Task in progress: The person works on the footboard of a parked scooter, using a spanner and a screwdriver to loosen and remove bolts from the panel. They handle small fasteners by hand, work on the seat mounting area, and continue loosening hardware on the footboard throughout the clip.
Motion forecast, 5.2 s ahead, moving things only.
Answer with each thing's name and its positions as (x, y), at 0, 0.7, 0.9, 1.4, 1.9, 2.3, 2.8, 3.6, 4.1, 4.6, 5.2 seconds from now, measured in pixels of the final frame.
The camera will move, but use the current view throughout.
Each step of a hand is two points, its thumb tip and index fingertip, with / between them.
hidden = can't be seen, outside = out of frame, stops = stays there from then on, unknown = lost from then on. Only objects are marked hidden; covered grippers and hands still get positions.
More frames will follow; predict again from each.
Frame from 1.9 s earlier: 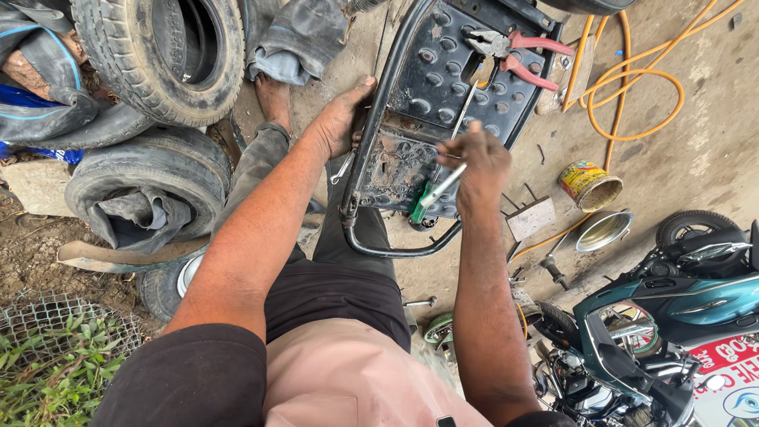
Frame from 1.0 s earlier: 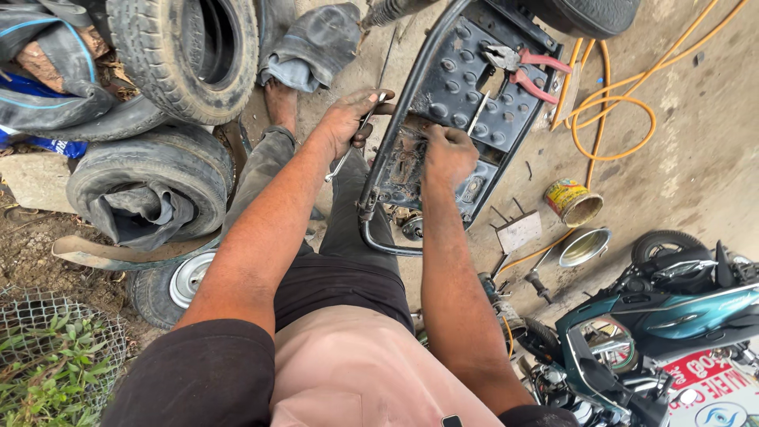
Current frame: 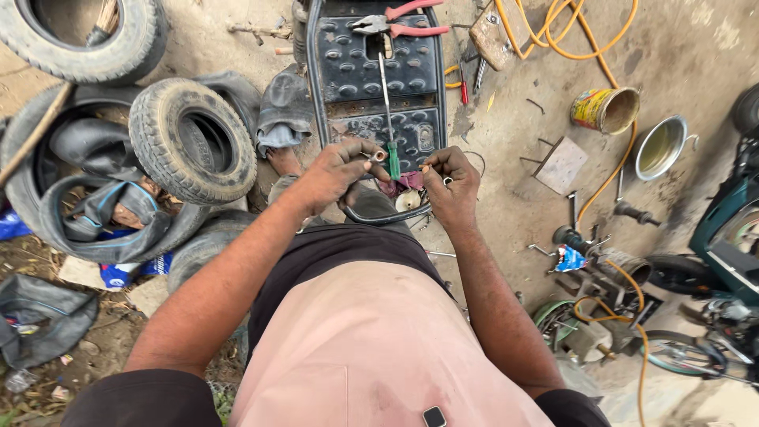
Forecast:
silver ring spanner: (361, 163) (443, 179) (436, 171) (449, 167) (476, 164) (479, 172) (479, 179) (464, 170) (467, 163) (469, 161) (478, 165)
silver tubular box spanner: (447, 181) (481, 189) (483, 188) (489, 184) (494, 181) (518, 195) (522, 200) (502, 184) (504, 179) (504, 173) hidden
small metal nut: (379, 155) (454, 171) (451, 164) (458, 160) (483, 157) (491, 168) (490, 174) (475, 166) (479, 158) stops
left hand: (367, 167)/(380, 157) (453, 175)/(452, 172) (443, 169)/(443, 167) (452, 171)/(451, 158) (478, 172)/(480, 151) (481, 183)/(478, 168) (481, 187)/(481, 171) (464, 181)/(466, 160) (471, 169)/(471, 153) (474, 161)/(474, 155) (481, 167)/(481, 159)
right hand: (427, 168)/(429, 166) (462, 177)/(469, 174) (460, 180)/(469, 173) (463, 176)/(470, 168) (482, 170)/(486, 167) (499, 179)/(506, 171) (500, 184)/(505, 179) (487, 168)/(490, 168) (488, 165)/(493, 161) (482, 164)/(484, 157) (484, 160)/(476, 151)

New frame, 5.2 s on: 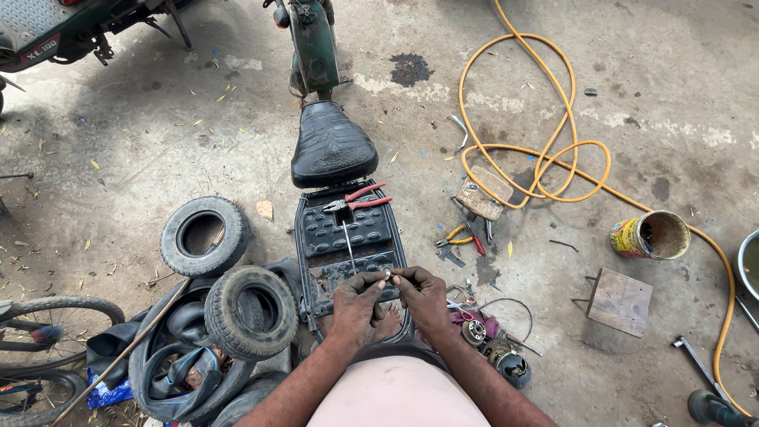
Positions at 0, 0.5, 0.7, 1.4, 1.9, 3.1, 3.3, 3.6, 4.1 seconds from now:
silver ring spanner: (383, 281) (384, 279) (384, 276) (382, 278) (378, 274) (377, 280) (380, 284) (364, 309) (366, 303)
left hand: (383, 282)/(388, 277) (384, 282)/(388, 277) (387, 278)/(387, 276) (386, 278)/(384, 278) (386, 277)/(381, 273) (384, 284)/(380, 277) (384, 289)/(381, 282) (392, 290)/(387, 294) (391, 302)/(386, 301)
right hand: (395, 279)/(391, 274) (395, 272)/(394, 281) (393, 275)/(394, 275) (391, 279)/(389, 271) (392, 273)/(389, 270) (390, 270)/(385, 293) (392, 273)/(387, 292) (395, 280)/(392, 299) (395, 289)/(392, 310)

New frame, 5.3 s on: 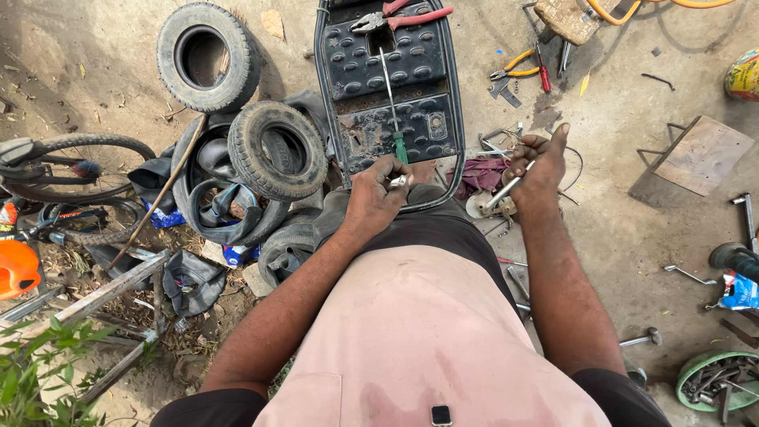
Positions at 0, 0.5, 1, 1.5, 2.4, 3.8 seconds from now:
silver ring spanner: (396, 183) (313, 195) (290, 186) (351, 179) (409, 174) (375, 115)
silver tubular box spanner: (510, 186) (394, 212) (357, 170) (324, 169) (322, 109) (302, 47)
left hand: (410, 180)/(406, 177) (324, 175)/(329, 178) (294, 171)/(305, 172) (333, 191)/(334, 184) (325, 131)/(338, 130) (287, 61)/(314, 58)
right hand: (559, 128)/(524, 143) (379, 197)/(383, 212) (359, 182)/(362, 166) (336, 170)/(340, 179) (429, 139)/(416, 162) (361, 112)/(375, 105)

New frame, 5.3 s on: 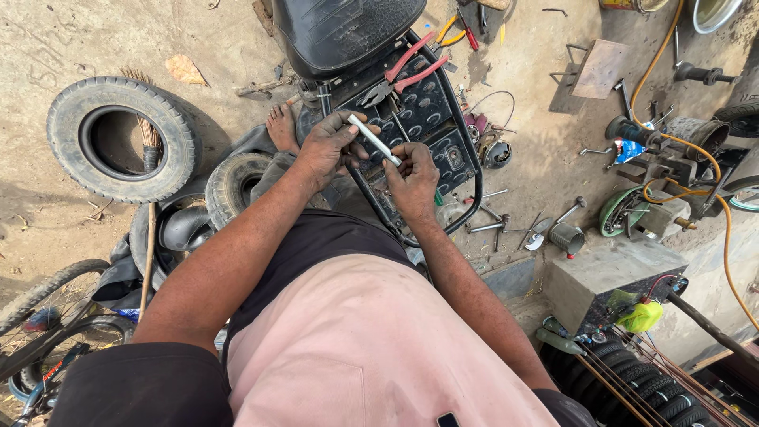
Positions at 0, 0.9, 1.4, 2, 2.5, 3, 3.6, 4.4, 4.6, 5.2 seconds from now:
silver tubular box spanner: (374, 140) (376, 140) (377, 141) (366, 86) (365, 88) (358, 91) (351, 93) (351, 90) (344, 87) (344, 86)
green-handled screwdriver: (410, 147) (410, 147) (410, 147) (410, 147) (410, 147) (410, 147) (415, 153) (340, 156) (337, 154) (299, 138)
left hand: (355, 123)/(363, 119) (364, 120)/(367, 113) (354, 147)/(354, 142) (287, 159)/(290, 162) (304, 152)/(303, 148) (358, 94)/(361, 81) (348, 97)/(357, 84) (351, 85)/(360, 81) (351, 79)/(356, 81) (353, 78)/(357, 80)
right hand: (387, 160)/(397, 153) (394, 159)/(378, 159) (384, 149)/(390, 142) (365, 85)/(371, 75) (356, 82)/(372, 80) (352, 91)/(358, 85) (419, 162)/(424, 158) (346, 160)/(338, 161) (344, 157)/(335, 157) (302, 133)/(293, 135)

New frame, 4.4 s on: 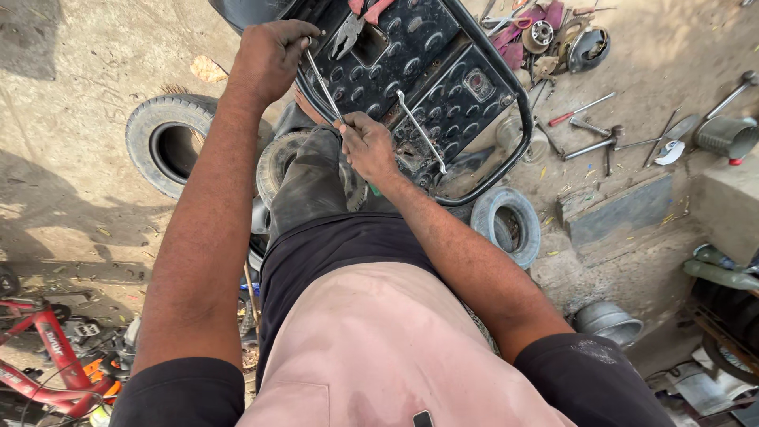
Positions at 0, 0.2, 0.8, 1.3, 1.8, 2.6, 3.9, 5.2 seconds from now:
silver tubular box spanner: (308, 43) (305, 41) (305, 39) hidden hidden hidden hidden outside
green-handled screwdriver: (340, 121) (336, 119) (286, 114) (284, 124) (308, 123) (342, 122) (399, 29) hidden
left hand: (307, 36)/(315, 27) (308, 28)/(317, 28) (310, 26)/(319, 25) (310, 32)/(318, 11) (330, 47)/(330, 43) (316, 92)/(318, 48) (326, 53)/(288, 52) (361, 30)/(363, 25)
right hand: (342, 125)/(336, 128) (338, 123)/(330, 125) (281, 109)/(275, 114) (284, 101)/(285, 102) (258, 108)/(272, 95) (327, 128)/(337, 125) (359, 41)/(348, 14) outside

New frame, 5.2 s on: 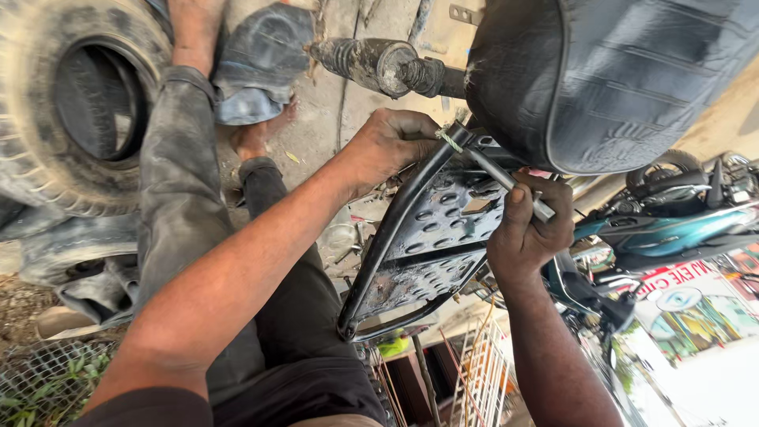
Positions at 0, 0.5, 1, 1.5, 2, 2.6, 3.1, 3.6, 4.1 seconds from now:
silver tubular box spanner: (508, 181) (515, 202) (519, 212) (517, 218) (512, 216) (511, 221) (504, 220) (502, 220) (507, 227)
left hand: (441, 149)/(444, 147) (447, 151)/(456, 144) (443, 165)/(460, 156) (430, 176)/(458, 149) (417, 152)/(448, 143) (435, 168)/(459, 156) (428, 164)/(456, 148) (423, 148)/(449, 142) (440, 165)/(456, 161)
right hand: (519, 187)/(521, 186) (525, 214)/(525, 206) (530, 223)/(528, 219) (526, 225)/(535, 223) (517, 218)/(528, 218) (512, 230)/(527, 227) (508, 224)/(513, 220) (507, 223)/(511, 222) (514, 229)/(518, 229)

